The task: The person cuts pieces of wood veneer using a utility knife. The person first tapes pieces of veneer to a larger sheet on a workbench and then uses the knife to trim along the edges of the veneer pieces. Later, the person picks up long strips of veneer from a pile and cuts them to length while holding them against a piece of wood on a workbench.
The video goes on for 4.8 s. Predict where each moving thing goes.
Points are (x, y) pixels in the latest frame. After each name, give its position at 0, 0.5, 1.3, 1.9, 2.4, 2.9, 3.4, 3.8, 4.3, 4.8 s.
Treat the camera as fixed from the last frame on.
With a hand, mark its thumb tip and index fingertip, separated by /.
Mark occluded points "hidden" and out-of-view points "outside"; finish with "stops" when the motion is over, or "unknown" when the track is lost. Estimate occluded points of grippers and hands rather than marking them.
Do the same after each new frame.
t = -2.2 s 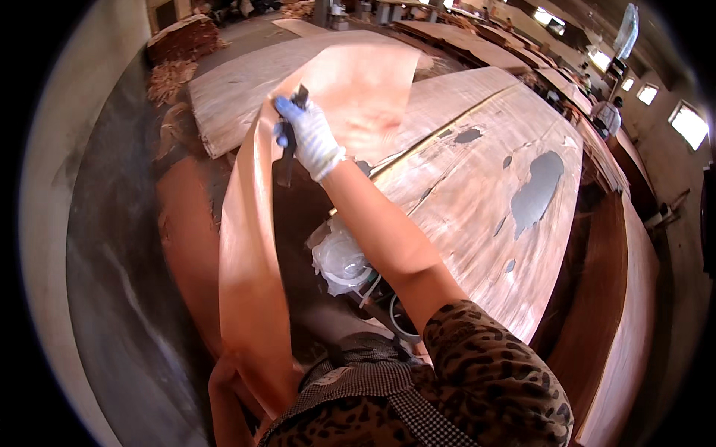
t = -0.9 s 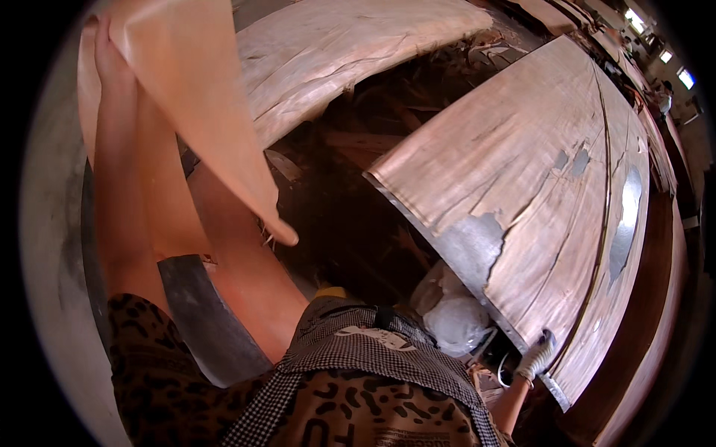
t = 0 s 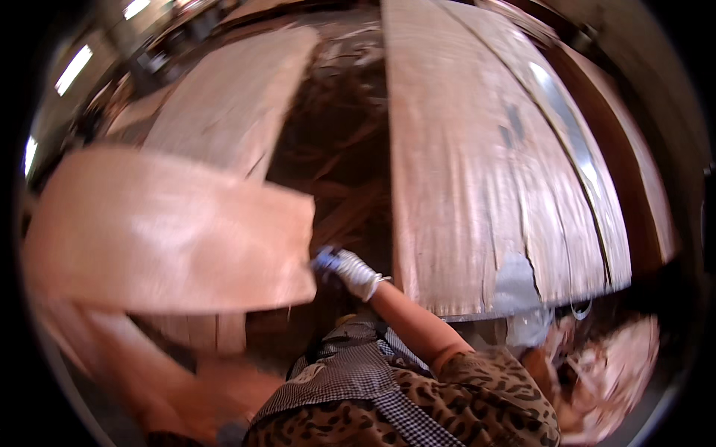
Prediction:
orange veneer sheet: (145, 235) (222, 109) (455, 126) (444, 152) (453, 181) (450, 167) (467, 89) (491, 84) (496, 127) (514, 142)
black utility knife: (324, 259) (349, 167) (526, 384) (410, 185) (400, 186) (407, 170) (434, 182) (442, 190) (469, 192) (546, 176)
left hand: (91, 287)/(97, 273) (203, 87)/(212, 86) (423, 104)/(430, 101) (395, 68)/(392, 73) (396, 68)/(394, 74) (390, 76)/(388, 87) (458, 35)/(452, 37) (484, 32)/(486, 35) (459, 71)/(458, 75) (462, 60)/(462, 64)
right hand: (320, 261)/(319, 264) (339, 165)/(339, 172) (529, 373)/(532, 375) (433, 193)/(431, 195) (423, 200)/(423, 198) (424, 174)/(424, 174) (455, 191)/(455, 190) (466, 200)/(465, 203) (483, 193)/(482, 198) (550, 170)/(550, 174)

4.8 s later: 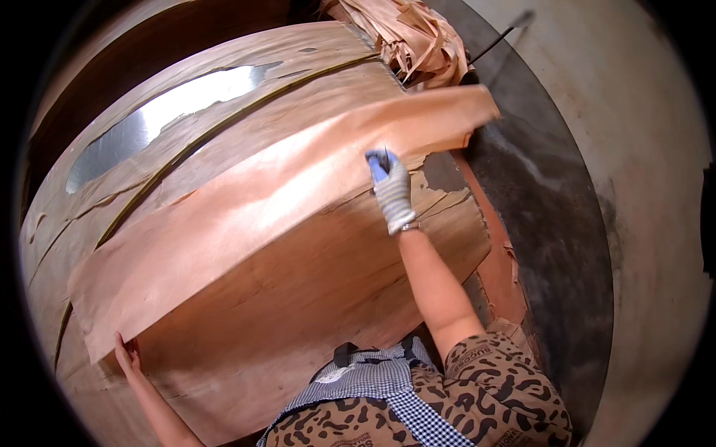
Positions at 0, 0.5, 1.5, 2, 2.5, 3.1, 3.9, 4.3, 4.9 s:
orange veneer sheet: (268, 212) (287, 228) (293, 234) (231, 264) (319, 208) (197, 197) (266, 228) (286, 228) (293, 223)
black utility knife: (384, 165) (391, 238) (404, 253) (383, 188) (341, 289) (358, 227) (392, 250) (421, 238) (427, 261)
left hand: (115, 332)/(120, 328) (138, 339)/(141, 338) (137, 347)/(148, 355) (343, 221)/(339, 207) (220, 86)/(235, 69) (125, 253)/(128, 244) (157, 314)/(159, 312) (169, 313)/(173, 314) (163, 323)/(167, 327)
right hand: (369, 159)/(367, 158) (381, 224)/(378, 220) (402, 234)/(400, 231) (374, 187)/(370, 174) (354, 254)/(338, 257) (366, 194)/(356, 193) (388, 223)/(385, 225) (415, 224)/(414, 230) (425, 242)/(424, 244)

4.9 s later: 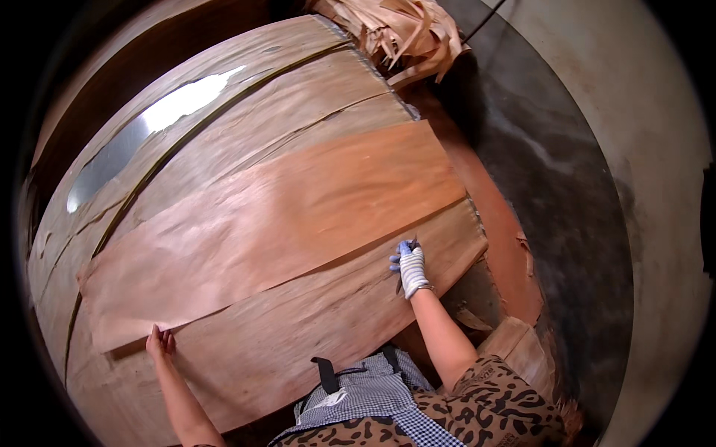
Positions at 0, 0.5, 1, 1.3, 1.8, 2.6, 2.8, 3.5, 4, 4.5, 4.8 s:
orange veneer sheet: (274, 226) (255, 221) stops
black utility knife: (405, 263) (220, 272) (134, 296) (113, 311) (280, 280) (497, 199) (378, 195) (116, 281) (203, 201) (227, 191) (360, 150)
left hand: (152, 324)/(156, 328) (164, 289)/(162, 285) (99, 311)/(91, 304) (99, 312)/(93, 304) (156, 268)/(144, 255) (242, 262)/(232, 244) (243, 264)/(229, 248) (107, 304)/(89, 296) (109, 310)/(93, 300) (209, 215)/(198, 201) (201, 227)/(193, 211)
right hand: (401, 241)/(402, 244) (226, 281)/(224, 275) (138, 301)/(139, 294) (117, 312)/(120, 307) (287, 279)/(297, 277) (503, 202)/(505, 198) (383, 199)/(380, 194) (121, 278)/(121, 274) (205, 203)/(209, 197) (231, 184)/(241, 185) (369, 148)/(376, 148)

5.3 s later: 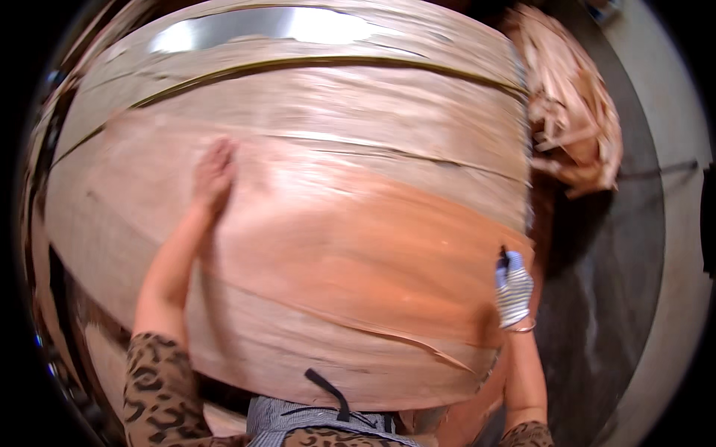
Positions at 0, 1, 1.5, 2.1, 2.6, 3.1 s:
black utility knife: (503, 260) (336, 235) (335, 236) (311, 223) (354, 416) outside
thin veneer offcut strip: hidden (107, 133) (99, 134) (82, 270) (140, 436) outside
left hand: (230, 166)/(232, 145) (170, 115)/(176, 106) (116, 135)/(118, 135) (77, 295)/(75, 293) (236, 437)/(241, 427) outside
right hand: (501, 261)/(503, 258) (337, 247)/(345, 242) (335, 247)/(343, 242) (312, 232)/(322, 231) (342, 409)/(333, 406) outside

